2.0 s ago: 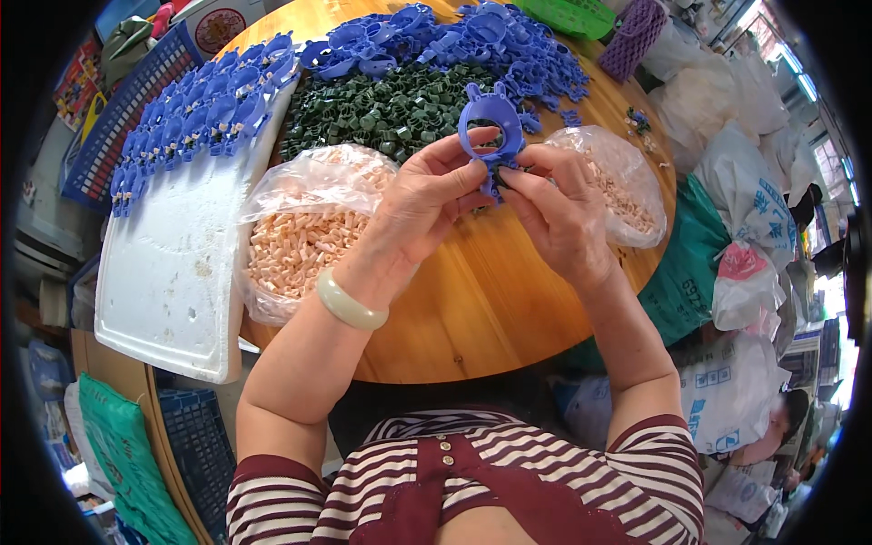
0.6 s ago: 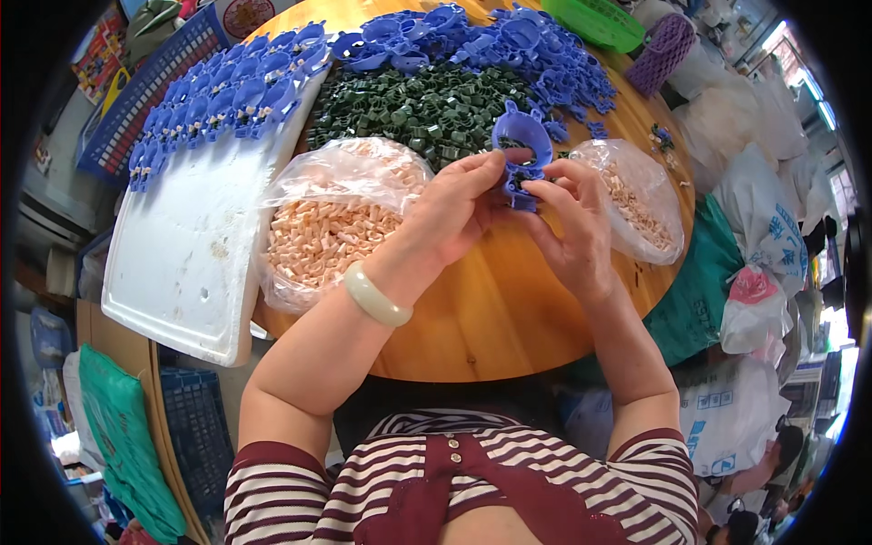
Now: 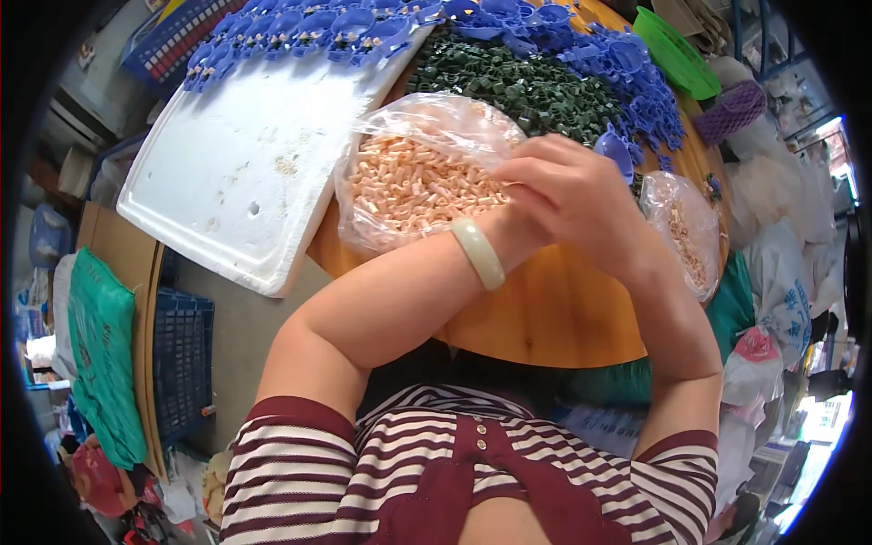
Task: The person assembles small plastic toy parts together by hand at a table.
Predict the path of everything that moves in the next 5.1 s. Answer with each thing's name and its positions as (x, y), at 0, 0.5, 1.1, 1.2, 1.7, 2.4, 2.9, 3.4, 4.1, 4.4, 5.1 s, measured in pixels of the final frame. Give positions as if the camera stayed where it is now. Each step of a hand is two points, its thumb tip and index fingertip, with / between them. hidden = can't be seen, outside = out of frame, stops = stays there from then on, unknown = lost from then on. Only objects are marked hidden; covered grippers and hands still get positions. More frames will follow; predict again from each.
blue ring-shaped toy frame: (614, 154) (622, 165) (622, 170) (623, 171) (625, 148) (633, 205) (634, 179) (636, 174) (636, 176) (621, 168) (626, 177)
dark green plastic piece: hidden hidden hidden hidden hidden (623, 221) (628, 218) (627, 211) (625, 202) (624, 198) (625, 207)
small peach plastic piece: hidden hidden hidden hidden hidden (638, 205) (636, 203) (634, 200) (630, 197) (615, 184) (617, 195)
left hand: (599, 175)/(610, 178) (607, 193)/(613, 181) (598, 173)/(610, 171) (601, 171)/(613, 174) (597, 159)/(613, 167) (621, 180)/(641, 201) (620, 184)/(634, 179) (627, 201)/(635, 154) (628, 210)/(634, 160) (617, 186)/(621, 157) (620, 188)/(625, 164)
right hand: (523, 175)/(511, 162) (474, 177)/(470, 168) (466, 193)/(458, 175) (465, 200)/(462, 184) (503, 156)/(481, 139) (652, 214)/(644, 188) (646, 209)/(637, 194) (644, 211)/(647, 202) (639, 214)/(644, 206) (677, 227)/(677, 221) (687, 251)/(685, 243)

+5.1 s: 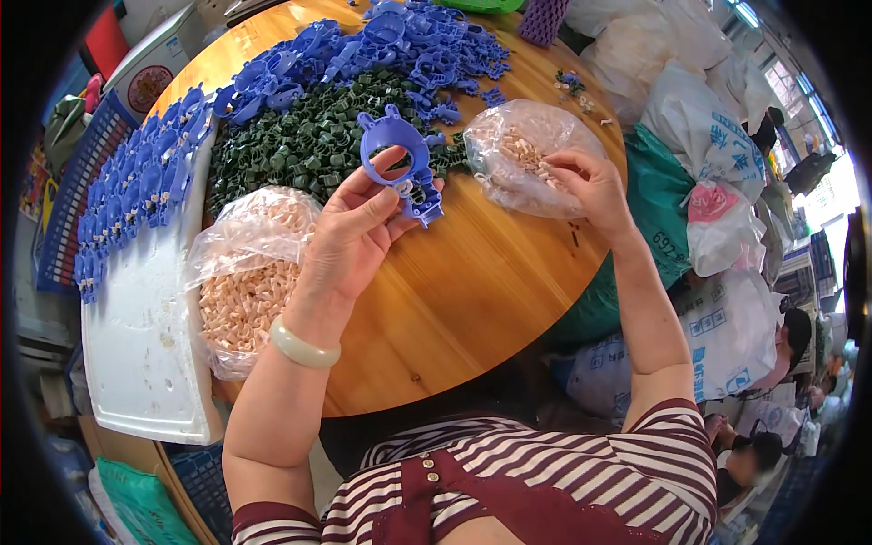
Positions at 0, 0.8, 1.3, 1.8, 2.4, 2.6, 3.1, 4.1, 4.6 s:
blue ring-shaped toy frame: (403, 166) (431, 180) (437, 183) (442, 186) (438, 187) (441, 189) (464, 195) (454, 184) (439, 212)
dark green plastic piece: (422, 196) (451, 213) (455, 215) (459, 217) (460, 217) (459, 222) (470, 230) (438, 217) (422, 212)
small peach plastic piece: (405, 191) (435, 207) (441, 211) (446, 215) (444, 214) (443, 218) (449, 213) hidden hidden
small peach plastic piece: hidden (452, 189) (454, 192) (456, 195) (457, 199) (463, 202) (476, 210) hidden hidden
left hand: (394, 188)/(402, 150) (423, 211)/(428, 157) unknown
right hand: (557, 171)/(549, 164) (466, 194)/(468, 182) (461, 207)/(456, 198) (475, 204)/(471, 197) (470, 202)/(470, 183) (464, 203)/(471, 185) (466, 155)/(452, 151) (468, 176)/(456, 164) (452, 193)/(460, 205)

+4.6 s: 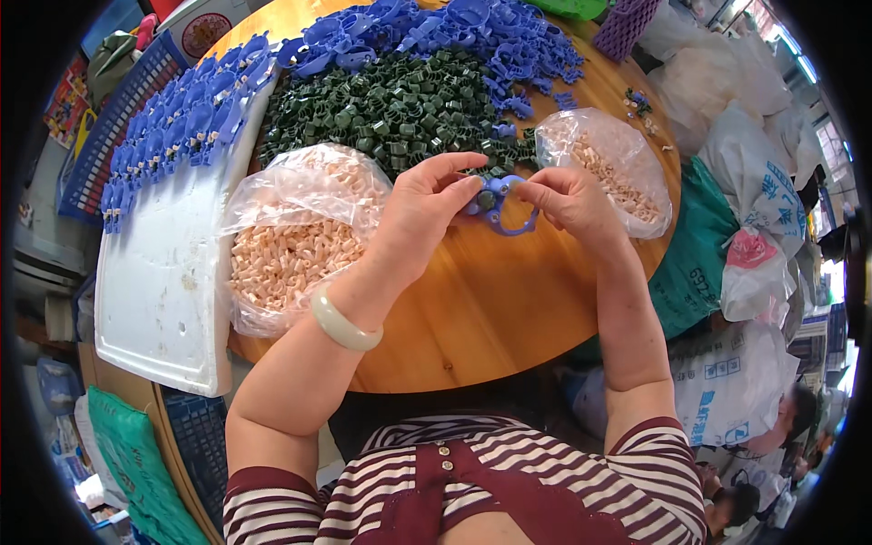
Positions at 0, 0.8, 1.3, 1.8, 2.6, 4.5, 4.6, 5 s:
blue ring-shaped toy frame: (501, 203) (498, 207) (501, 211) (497, 185) (506, 215) (508, 223) (510, 225) (508, 233)
dark green plastic piece: (485, 199) (475, 202) (482, 205) (466, 176) (484, 201) (487, 207) stops
small blue plastic piece: hidden hidden (531, 105) (530, 124) (524, 177) (571, 205) (572, 198) (505, 197)
small blue plastic piece: hidden (502, 129) (511, 108) (513, 190) (524, 204) stops
left hand: (474, 180)/(482, 162) (465, 186)/(479, 165) (473, 188)/(485, 168) (451, 159)/(467, 141) (468, 184)/(483, 172) (472, 190)/(483, 178) (474, 191)/(485, 179) (477, 194)/(490, 185)
right hand: (519, 187)/(522, 200) (538, 127)/(538, 130) (530, 112)/(525, 99) (525, 201)/(522, 184) (526, 187)/(528, 173) (572, 217)/(568, 202) (571, 212)/(566, 195) (530, 207)/(498, 180)

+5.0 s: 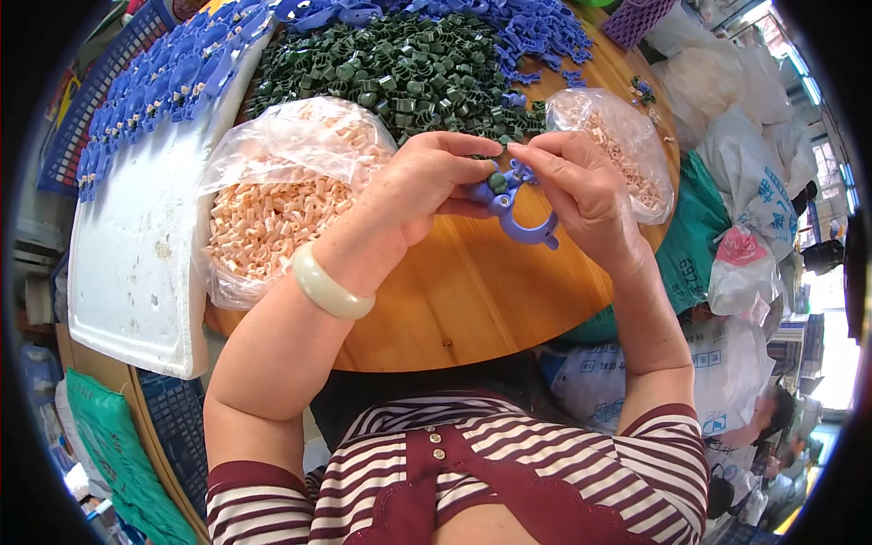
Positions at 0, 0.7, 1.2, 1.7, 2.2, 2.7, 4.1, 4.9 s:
blue ring-shaped toy frame: (515, 204) (517, 207) (516, 212) (515, 210) (512, 213) (478, 148) (494, 141) (497, 144)
dark green plastic piece: (497, 181) (499, 185) (499, 187) (500, 186) (499, 190) (456, 135) (476, 142) (478, 145)
small blue plastic piece: (534, 176) (534, 176) (534, 176) (534, 176) (534, 176) (534, 176) (494, 163) (494, 163)
left hand: (487, 161)/(498, 153) (487, 163)/(498, 156) (490, 165)/(499, 158) (492, 163)/(499, 152) (495, 166)/(498, 152) (452, 118)/(458, 99) (463, 122)/(458, 108) (465, 128)/(460, 114)
right hand: (542, 179)/(514, 147) (541, 187)/(521, 163) (539, 192)/(517, 169) (540, 194)/(521, 173) (536, 193)/(530, 172) (543, 164)/(540, 151) (506, 176)/(505, 158) (507, 181)/(509, 162)

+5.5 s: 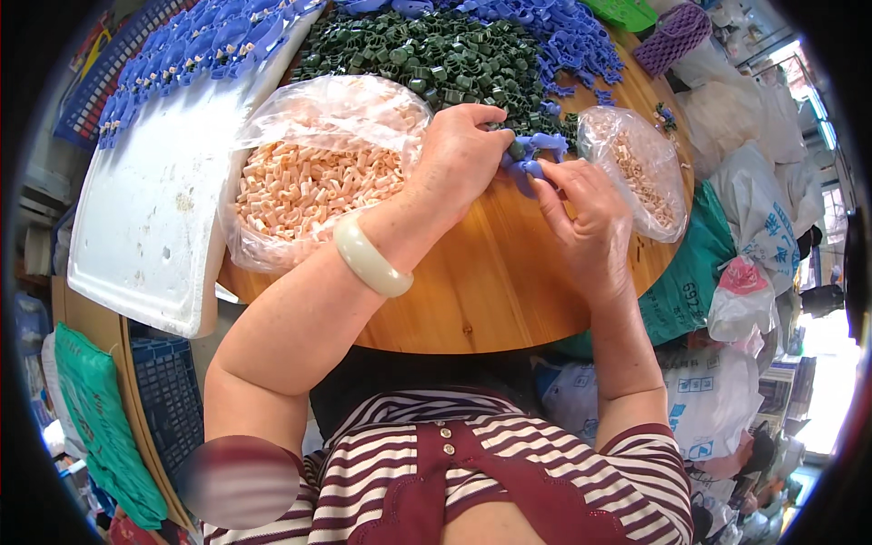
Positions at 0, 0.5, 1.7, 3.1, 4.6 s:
blue ring-shaped toy frame: (533, 155) (535, 163) (532, 173) (554, 145) (134, 119)
left hand: (509, 135)/(501, 119) (509, 139)/(500, 124) (509, 141)/(503, 120) (526, 142)/(548, 105) (141, 131)/(122, 115)
right hand: (540, 187)/(543, 167) (540, 185)/(539, 165) (535, 194)/(537, 175) (587, 174)/(591, 166) (573, 180)/(569, 165)

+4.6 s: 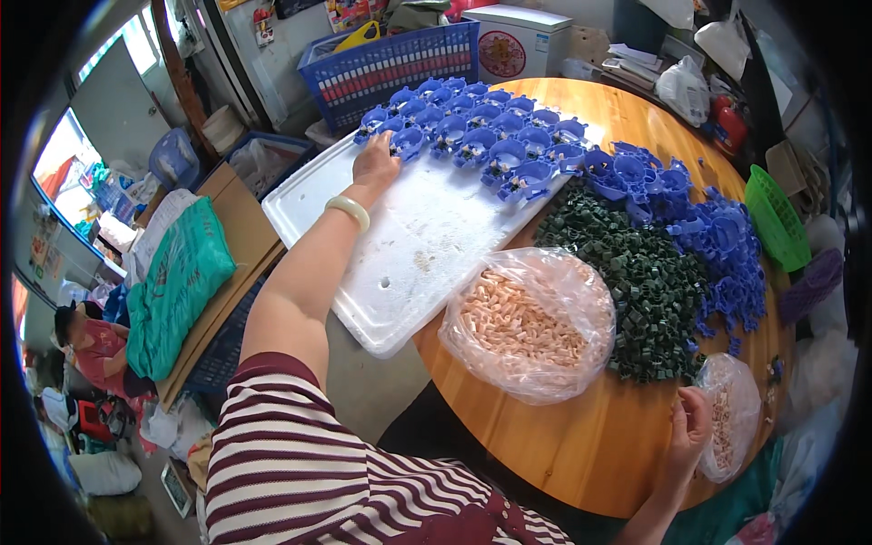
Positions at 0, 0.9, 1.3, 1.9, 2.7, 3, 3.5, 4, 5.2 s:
blue ring-shaped toy frame: hidden hidden hidden (646, 386) (609, 429) (646, 412) (689, 328) (671, 329) (680, 351)
dark green plastic piece: hidden hidden hidden hidden hidden hidden hidden (645, 387) (677, 375)
left hand: (399, 158)/(390, 131) (664, 245)/(671, 237) (710, 293)/(712, 286) (655, 347)/(665, 355) (626, 395)/(633, 384) (654, 399)/(655, 402) (679, 311)/(694, 317) (661, 313)/(675, 320) (666, 351)/(683, 337)
right hand: (677, 407)/(680, 395) (669, 408)/(672, 396) (662, 404)/(665, 393) (665, 397)/(668, 382) (633, 405)/(637, 395) (669, 392)/(672, 383) (653, 392)/(656, 379) (650, 404)/(648, 395) (678, 389)/(686, 385)

